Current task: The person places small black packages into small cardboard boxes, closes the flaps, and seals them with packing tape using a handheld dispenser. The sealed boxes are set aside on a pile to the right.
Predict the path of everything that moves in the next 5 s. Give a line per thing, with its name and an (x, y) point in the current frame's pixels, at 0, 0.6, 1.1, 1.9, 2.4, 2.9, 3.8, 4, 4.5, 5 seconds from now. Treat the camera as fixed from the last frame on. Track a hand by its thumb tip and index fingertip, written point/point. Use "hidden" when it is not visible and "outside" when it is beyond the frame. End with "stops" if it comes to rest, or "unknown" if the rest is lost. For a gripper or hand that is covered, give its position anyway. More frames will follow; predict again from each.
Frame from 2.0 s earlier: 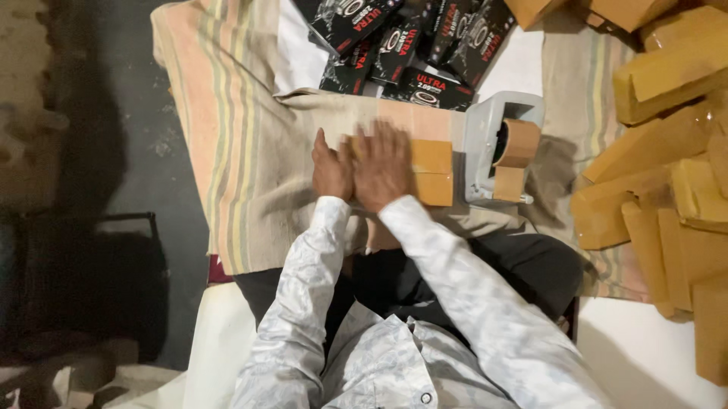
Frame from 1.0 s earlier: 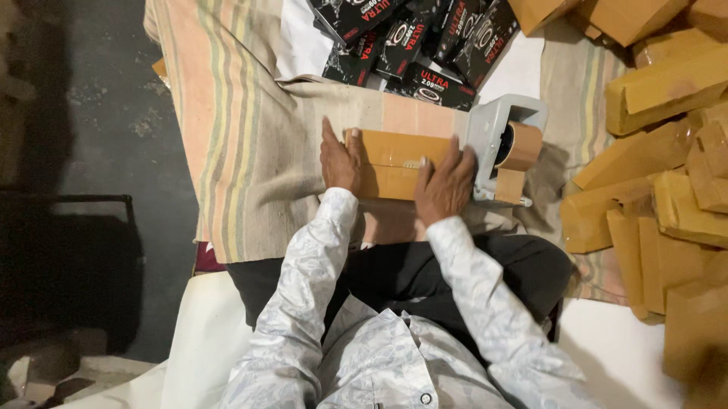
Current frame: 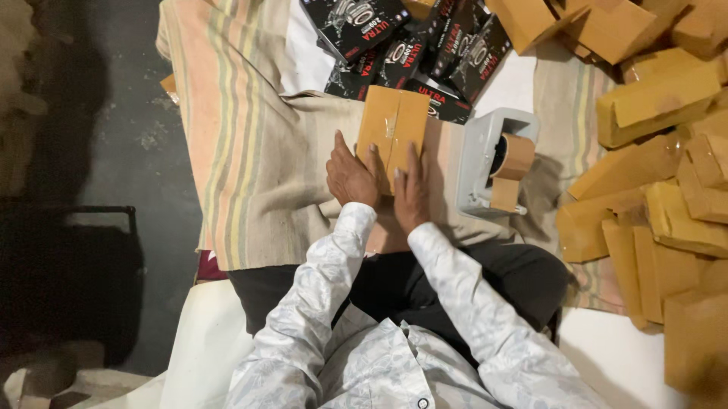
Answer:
small brown cardboard box: (391, 139) (418, 152) (415, 153) (414, 168) (414, 178) (379, 173) outside outside stops
left hand: (373, 148)/(337, 133) (394, 176)/(358, 155) (394, 172)/(362, 153) (391, 174)/(356, 157) (399, 193)/(353, 177) (361, 207)/(330, 199) outside/(293, 3) (358, 21)/(335, 21) (404, 199)/(392, 176) (403, 235)/(376, 196)
right hand: (400, 172)/(416, 145) (394, 155)/(404, 121) (387, 99)/(409, 102) (403, 186)/(416, 151) (416, 233)/(427, 206) (406, 203)/(415, 185) (425, 216)/(427, 215) (424, 215)/(427, 216) (420, 222)/(422, 220) (415, 239)/(415, 226)

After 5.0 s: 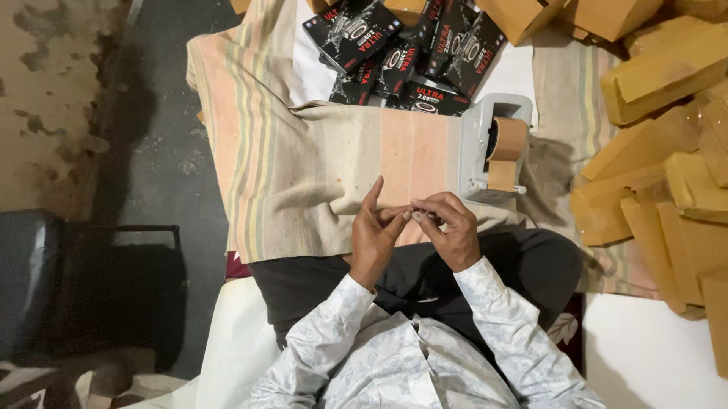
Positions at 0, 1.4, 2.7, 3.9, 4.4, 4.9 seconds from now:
left hand: (406, 213)/(379, 181) (398, 231)/(401, 217) (360, 215)/(359, 200) (332, 201)/(327, 174) (351, 202)/(346, 196) (453, 256)/(451, 247)
right hand: (418, 214)/(415, 200) (420, 237)/(402, 224) (416, 238)/(405, 236) (479, 243)/(483, 251) (566, 155)/(554, 162) (596, 58)/(603, 46)

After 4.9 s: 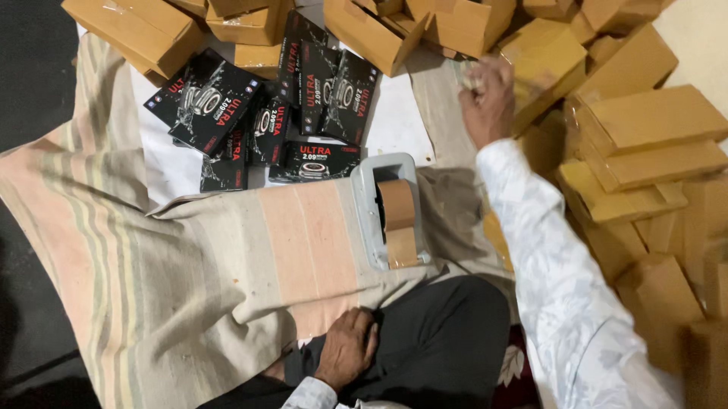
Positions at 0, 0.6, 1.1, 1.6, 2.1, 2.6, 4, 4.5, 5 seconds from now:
small brown cardboard box: (466, 23) (487, 34) (552, 187) (299, 236) (311, 225) (311, 225) (299, 272) (292, 275) (268, 301)
black ULTRA package: (318, 91) (318, 91) (318, 91) (318, 91) (318, 91) (318, 91) (334, 103) (261, 163) (314, 378)
left hand: (375, 331)/(371, 320) (375, 331)/(371, 318) (365, 328)/(362, 322) (205, 324)/(222, 304) (201, 242)/(202, 239) (335, 165)/(308, 175) (355, 127)/(348, 138) (194, 207)/(210, 208) (219, 349)/(238, 336)
right hand: (465, 90)/(468, 78) (485, 63)/(490, 64) (587, 270)/(577, 263) (339, 304)/(335, 297) (362, 320)/(361, 316) (342, 324)/(348, 323) (340, 322)/(347, 318) (335, 334)/(340, 329) (382, 374)/(372, 331)

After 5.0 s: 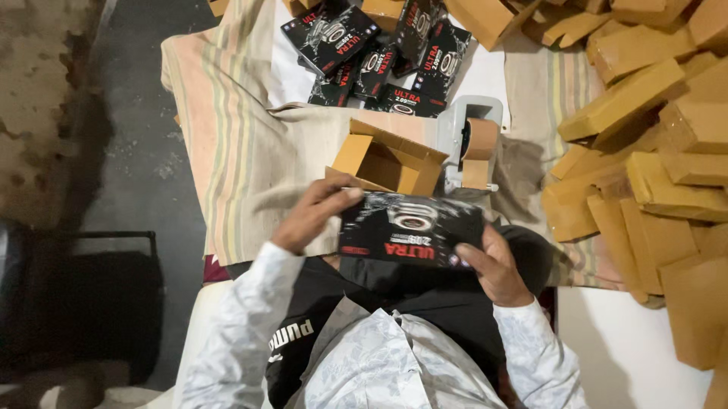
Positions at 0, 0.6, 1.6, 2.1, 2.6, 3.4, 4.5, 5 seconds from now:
small brown cardboard box: (388, 162) (388, 172) (393, 163) (395, 163) (392, 167) (406, 164) (393, 171) (390, 169)
black ULTRA package: (411, 229) (413, 182) (393, 164) (389, 166) (394, 172) (399, 170) (399, 170) hidden
left hand: (345, 186)/(353, 189) (357, 152)/(346, 149) (400, 190)/(382, 183) (395, 206)/(388, 188) (407, 198)/(395, 170) (406, 175)/(397, 130) (395, 163)/(374, 135) (417, 198)/(416, 157)
right hand: (466, 239)/(461, 211) (429, 194)/(450, 187) (407, 187)/(424, 184) (391, 186)/(415, 175) (439, 219)/(444, 196) (438, 232)/(442, 212) (420, 194)/(438, 172) (430, 200)/(434, 197)

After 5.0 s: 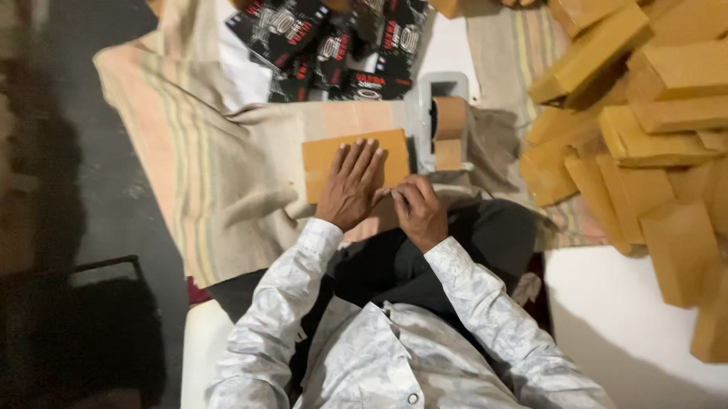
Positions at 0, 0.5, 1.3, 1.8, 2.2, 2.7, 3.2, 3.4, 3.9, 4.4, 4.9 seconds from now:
strip of brown packing tape: hidden (444, 164) (449, 186) (450, 189) (454, 196) (453, 199) (442, 208) (418, 214) (363, 162) (353, 163) (356, 163)
left hand: (388, 191)/(380, 150) (403, 207)/(429, 159) (406, 191)/(433, 152) (408, 191)/(434, 151) (411, 194)/(436, 153) (412, 193)/(437, 152) (411, 191)/(409, 137) (377, 190)/(320, 139) (366, 195)/(308, 148) (367, 197)/(307, 146) (341, 163)/(310, 144)
right hand: (399, 192)/(403, 188) (452, 165)/(458, 165) (453, 187)/(450, 195) (450, 195)/(448, 197) (457, 201)/(461, 193) (454, 203)/(462, 194) (436, 215)/(446, 201) (418, 220)/(427, 189) (361, 168)/(361, 108) (356, 166)/(334, 113) (359, 165)/(333, 119)

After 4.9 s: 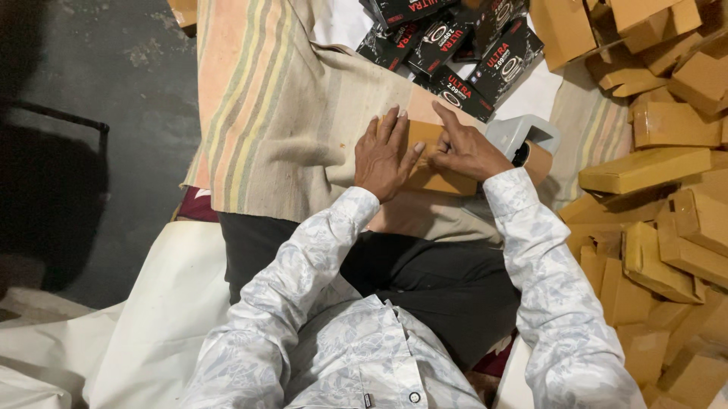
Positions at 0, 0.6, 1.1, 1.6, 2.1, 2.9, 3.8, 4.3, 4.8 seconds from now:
strip of brown packing tape: (432, 156) (432, 155) (450, 136) (437, 151) (440, 160) (431, 162) (431, 159) (434, 163) (440, 164)
left hand: (422, 148)/(402, 112) (418, 150)/(401, 111) (419, 150)/(400, 112) (417, 145)/(402, 112) (414, 143)/(403, 111) (428, 146)/(411, 152) (431, 157)/(423, 148) (427, 156)/(418, 153) (430, 145)/(420, 126)
right hand: (434, 159)/(437, 102) (440, 155)/(443, 109) (462, 137)/(465, 99) (440, 163)/(468, 142) (449, 163)/(476, 144) (448, 162)/(472, 120) (433, 177)/(464, 121) (436, 175)/(461, 119) (438, 173)/(472, 121)

